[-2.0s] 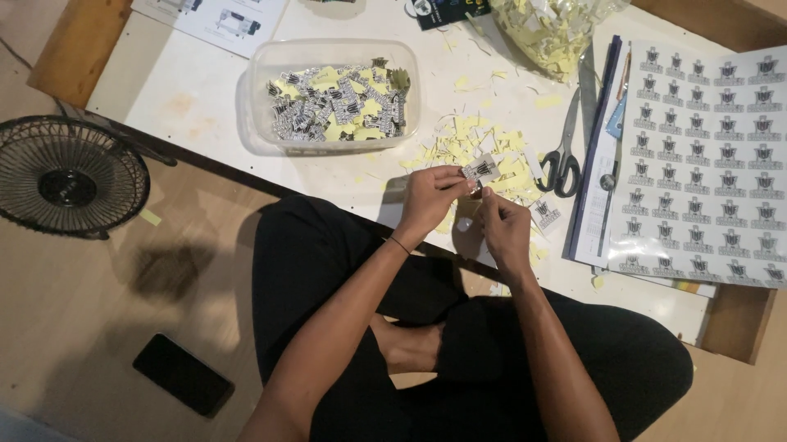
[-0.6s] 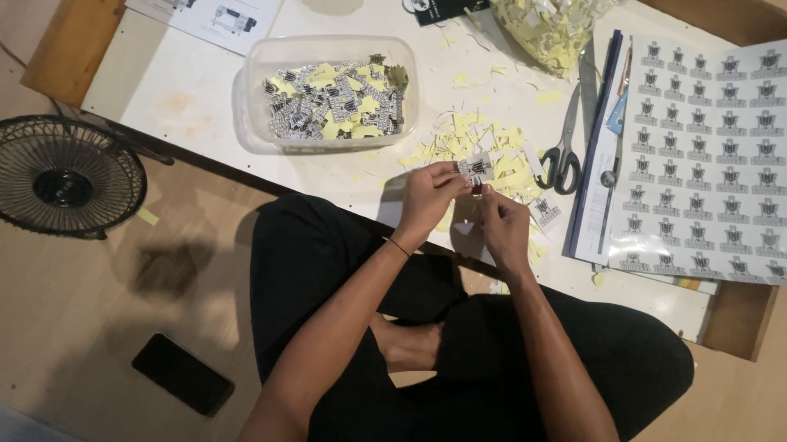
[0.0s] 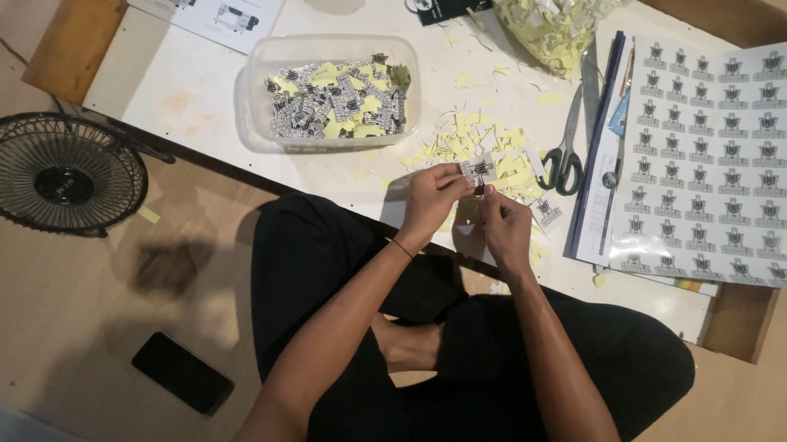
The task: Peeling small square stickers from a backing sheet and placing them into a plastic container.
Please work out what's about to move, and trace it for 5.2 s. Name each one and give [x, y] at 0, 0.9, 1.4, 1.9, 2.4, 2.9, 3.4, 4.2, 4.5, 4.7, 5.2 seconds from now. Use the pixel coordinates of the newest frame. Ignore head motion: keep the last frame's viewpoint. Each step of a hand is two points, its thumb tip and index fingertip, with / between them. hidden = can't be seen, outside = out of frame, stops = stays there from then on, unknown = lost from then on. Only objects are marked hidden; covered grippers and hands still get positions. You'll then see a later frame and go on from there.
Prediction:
small printed logo sticker: [480, 169] [483, 178] [484, 180] [485, 189] [477, 179] [474, 180] stops
small black thread snips: [482, 190] [502, 198] [512, 187] [519, 189] [492, 199] [485, 196] [484, 193] stops
left hand: [469, 179]/[465, 170] [478, 183]/[472, 171] [481, 186]/[476, 173] [482, 195]/[481, 177] [476, 184]/[468, 169] [474, 184]/[467, 170] [474, 185]/[467, 171] [473, 186]/[466, 174] [471, 185]/[464, 172] [470, 186]/[465, 172] [469, 181]/[468, 165]
right hand: [492, 186]/[481, 223] [483, 194]/[486, 190] [500, 185]/[494, 192] [503, 187]/[497, 192] [505, 184]/[477, 206] [495, 189]/[492, 224] [495, 188]/[496, 227] [493, 185]/[497, 227] [492, 186]/[495, 229] [491, 185]/[495, 229] [492, 185]/[487, 226]

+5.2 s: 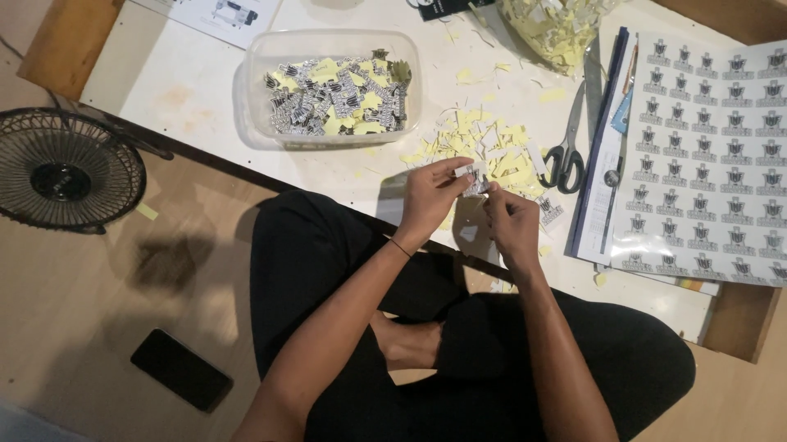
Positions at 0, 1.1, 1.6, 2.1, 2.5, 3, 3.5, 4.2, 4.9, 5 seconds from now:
small black thread snips: [488, 187] [504, 189] [497, 189] stops
right hand: [494, 182]/[488, 223] [490, 189]/[489, 183] [490, 184]/[483, 184] [497, 182]/[485, 216] stops

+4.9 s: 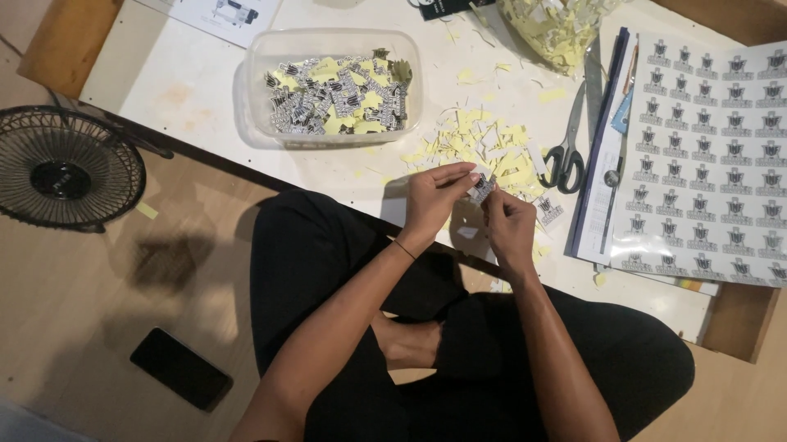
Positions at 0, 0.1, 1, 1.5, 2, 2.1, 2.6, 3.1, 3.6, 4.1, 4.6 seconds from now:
small printed logo sticker: [481, 187] [481, 187] [481, 192] [483, 192] [472, 182] [472, 178] [466, 169] stops
small black thread snips: [494, 185] [494, 186] [491, 187] [491, 185] [503, 193] [507, 189] [484, 189] [481, 189] [480, 189] [493, 188] [474, 194]
left hand: [479, 175]/[472, 164] [479, 176]/[473, 164] [477, 185]/[472, 157] [478, 187]/[475, 175] [488, 187]/[475, 163] [477, 185]/[471, 169] [472, 174]/[466, 165] [472, 179]/[468, 168] [472, 178]/[469, 169] [467, 180]/[466, 172] [464, 179]/[460, 173]
right hand: [496, 184]/[484, 221] [495, 183]/[486, 223] [494, 186]/[489, 226] [492, 183]/[488, 224] [488, 191]/[484, 193] [494, 186]/[488, 192] [500, 183]/[477, 199] [490, 182]/[480, 221] [489, 182]/[484, 224] [489, 181]/[481, 191] [483, 181]/[472, 217]

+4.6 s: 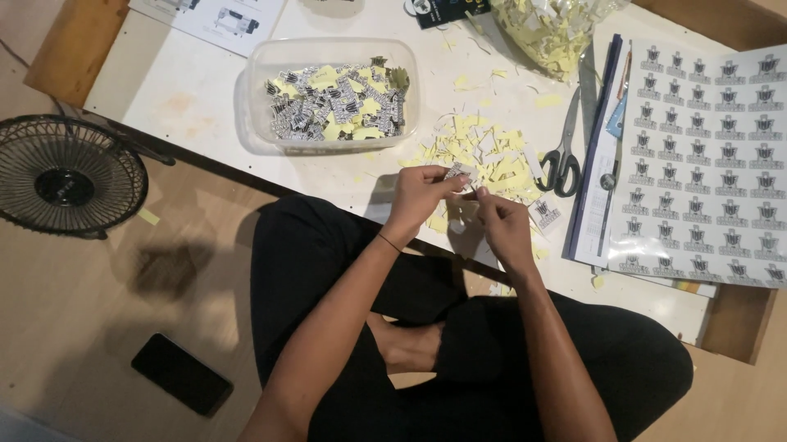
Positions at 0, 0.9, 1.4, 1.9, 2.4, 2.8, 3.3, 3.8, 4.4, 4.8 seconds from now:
small printed logo sticker: [461, 174] [464, 178] [465, 180] [465, 174] [465, 177] [466, 178] [467, 178] [472, 183] [478, 169] [481, 172]
small black thread snips: [472, 196] [473, 199] [487, 189] [483, 188] [476, 197] [476, 199] [478, 201] [501, 196] [486, 192] [476, 194]
right hand: [481, 184]/[471, 220] [478, 188]/[491, 236] [491, 183]/[484, 220] [496, 184]/[477, 195] [483, 187]/[481, 229] [482, 188]/[485, 233] [485, 193]/[474, 221] [484, 194]/[484, 200] [502, 183]/[475, 197] [485, 187]/[481, 226]

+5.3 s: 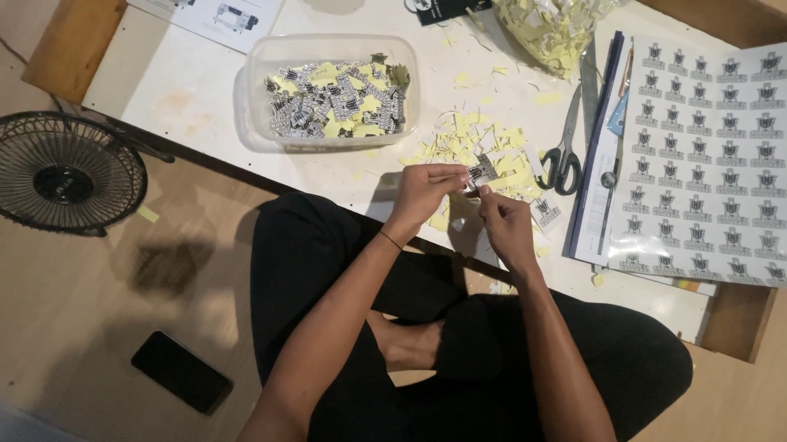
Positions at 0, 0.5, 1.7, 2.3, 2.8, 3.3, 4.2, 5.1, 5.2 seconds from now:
small printed logo sticker: [481, 172] [481, 172] [471, 168] [474, 171] [467, 173] [468, 176] [471, 180] [465, 186] [469, 186]
small black thread snips: [475, 194] [476, 195] [482, 194] [482, 191] [479, 195] [480, 193] [483, 186] [497, 186] [506, 196]
left hand: [465, 178]/[465, 168] [468, 181]/[467, 169] [466, 179]/[459, 167] [469, 181]/[463, 170] [472, 183]/[470, 158] [467, 175]/[461, 164] [472, 182]/[466, 173] [467, 182]/[469, 173] [475, 193]/[477, 182]
right hand: [484, 185]/[485, 226] [481, 187]/[473, 216] [495, 183]/[473, 203] [490, 182]/[483, 225] [483, 184]/[480, 227] [488, 180]/[481, 227] [491, 183]/[490, 231] [496, 182]/[484, 198] [485, 187]/[484, 192]

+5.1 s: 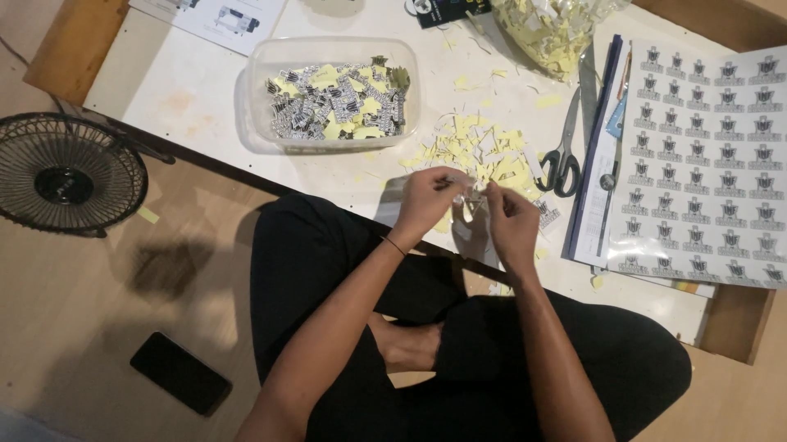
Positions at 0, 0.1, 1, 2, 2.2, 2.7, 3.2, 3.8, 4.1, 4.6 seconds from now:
small black thread snips: [494, 189] [503, 199] [471, 198] [474, 199] [483, 192] [487, 196] [496, 192] [501, 190] [503, 191] [507, 195]
left hand: [464, 185]/[466, 175] [472, 196]/[475, 185] [462, 177]/[458, 171] [461, 177]/[457, 172] [462, 176]/[461, 170] [472, 186]/[467, 177] [470, 179]/[465, 179] [473, 178]/[468, 185] [472, 184]/[469, 185] [478, 198]/[474, 192]
right hand: [493, 185]/[481, 201] [483, 190]/[481, 194] [476, 187]/[480, 234] [480, 192]/[470, 219] [497, 186]/[478, 201] [474, 196]/[471, 201] [485, 192]/[483, 196] [489, 191]/[485, 194] stops

